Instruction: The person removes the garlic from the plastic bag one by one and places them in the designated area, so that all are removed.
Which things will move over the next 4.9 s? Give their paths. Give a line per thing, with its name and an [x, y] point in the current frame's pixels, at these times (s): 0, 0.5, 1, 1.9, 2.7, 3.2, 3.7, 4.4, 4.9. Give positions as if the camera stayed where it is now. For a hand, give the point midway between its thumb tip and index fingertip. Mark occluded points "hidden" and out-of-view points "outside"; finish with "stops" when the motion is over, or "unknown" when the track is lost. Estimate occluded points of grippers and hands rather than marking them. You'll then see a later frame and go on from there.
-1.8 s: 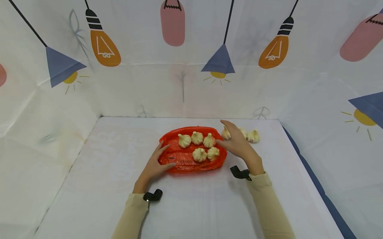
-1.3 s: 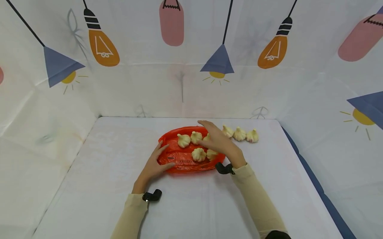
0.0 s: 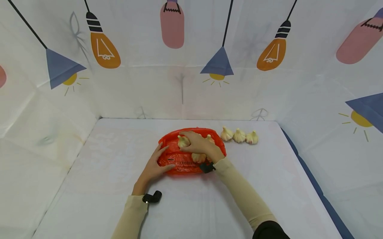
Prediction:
white garlic bulb: [184, 141] [181, 144] [180, 145] [179, 144] [187, 134] [200, 128] [216, 126] [241, 125] [255, 127]
right hand: [180, 143] [178, 145] [179, 145] [179, 144] [189, 134] [203, 128] [220, 126] [246, 125] [260, 126]

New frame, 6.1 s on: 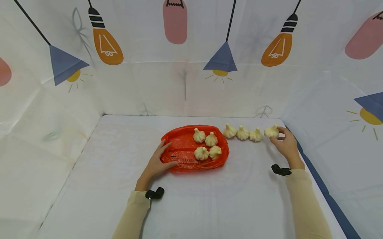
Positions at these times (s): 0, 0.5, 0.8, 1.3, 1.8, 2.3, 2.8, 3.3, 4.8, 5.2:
right hand: [277, 133] [277, 135] [277, 136] [275, 137] [274, 137] [276, 139] [265, 141] [246, 143] [203, 144] [198, 145]

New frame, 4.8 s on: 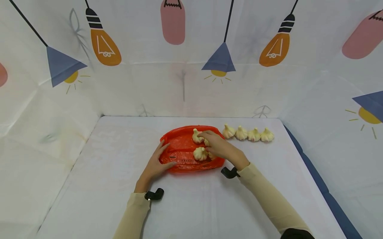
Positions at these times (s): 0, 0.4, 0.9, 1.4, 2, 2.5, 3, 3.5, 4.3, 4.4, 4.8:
white garlic bulb: [200, 153] [200, 153] [192, 153] [192, 153] [192, 155] [186, 153] [184, 153] [182, 155] [181, 157] [181, 156] [184, 153]
right hand: [202, 144] [197, 145] [186, 145] [189, 151] [191, 154] [187, 152] [186, 153] [183, 156] [179, 158] [180, 158] [182, 155]

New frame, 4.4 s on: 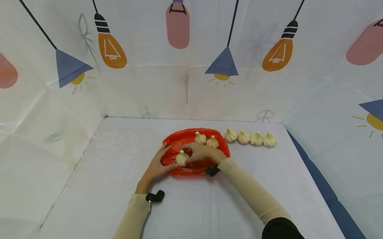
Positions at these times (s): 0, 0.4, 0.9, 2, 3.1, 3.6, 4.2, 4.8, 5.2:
white garlic bulb: [183, 159] [186, 155] [190, 148] [234, 136] [235, 145] stops
right hand: [181, 160] [184, 157] [190, 150] [238, 137] [238, 146] [236, 148] [236, 147] [237, 147] [240, 143]

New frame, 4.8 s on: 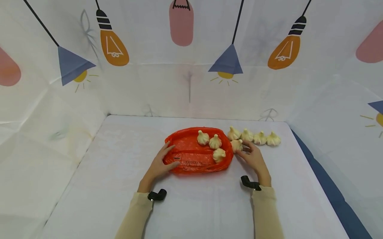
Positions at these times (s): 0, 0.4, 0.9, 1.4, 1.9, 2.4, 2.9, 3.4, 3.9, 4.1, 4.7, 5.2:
white garlic bulb: [203, 138] [203, 138] [203, 138] [203, 138] [203, 138] [202, 138] [196, 143] [194, 144] [194, 144] [194, 144] [194, 142] [196, 140]
right hand: [240, 147] [244, 142] [230, 132] [212, 131] [205, 133] [202, 137] [195, 142] [194, 145] [194, 146] [195, 145] [194, 144] [197, 142]

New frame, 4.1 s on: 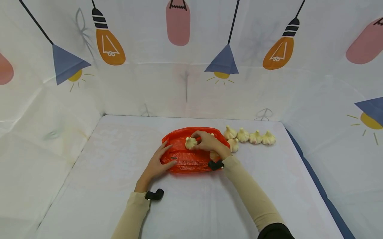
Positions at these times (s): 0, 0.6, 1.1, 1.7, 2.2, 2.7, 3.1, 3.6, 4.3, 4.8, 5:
white garlic bulb: [191, 143] [191, 141] [193, 140] [207, 141] [222, 140] [240, 136] [247, 138] [247, 144] [246, 147] stops
right hand: [191, 145] [191, 143] [194, 141] [210, 143] [226, 143] [244, 139] [252, 141] [251, 147] stops

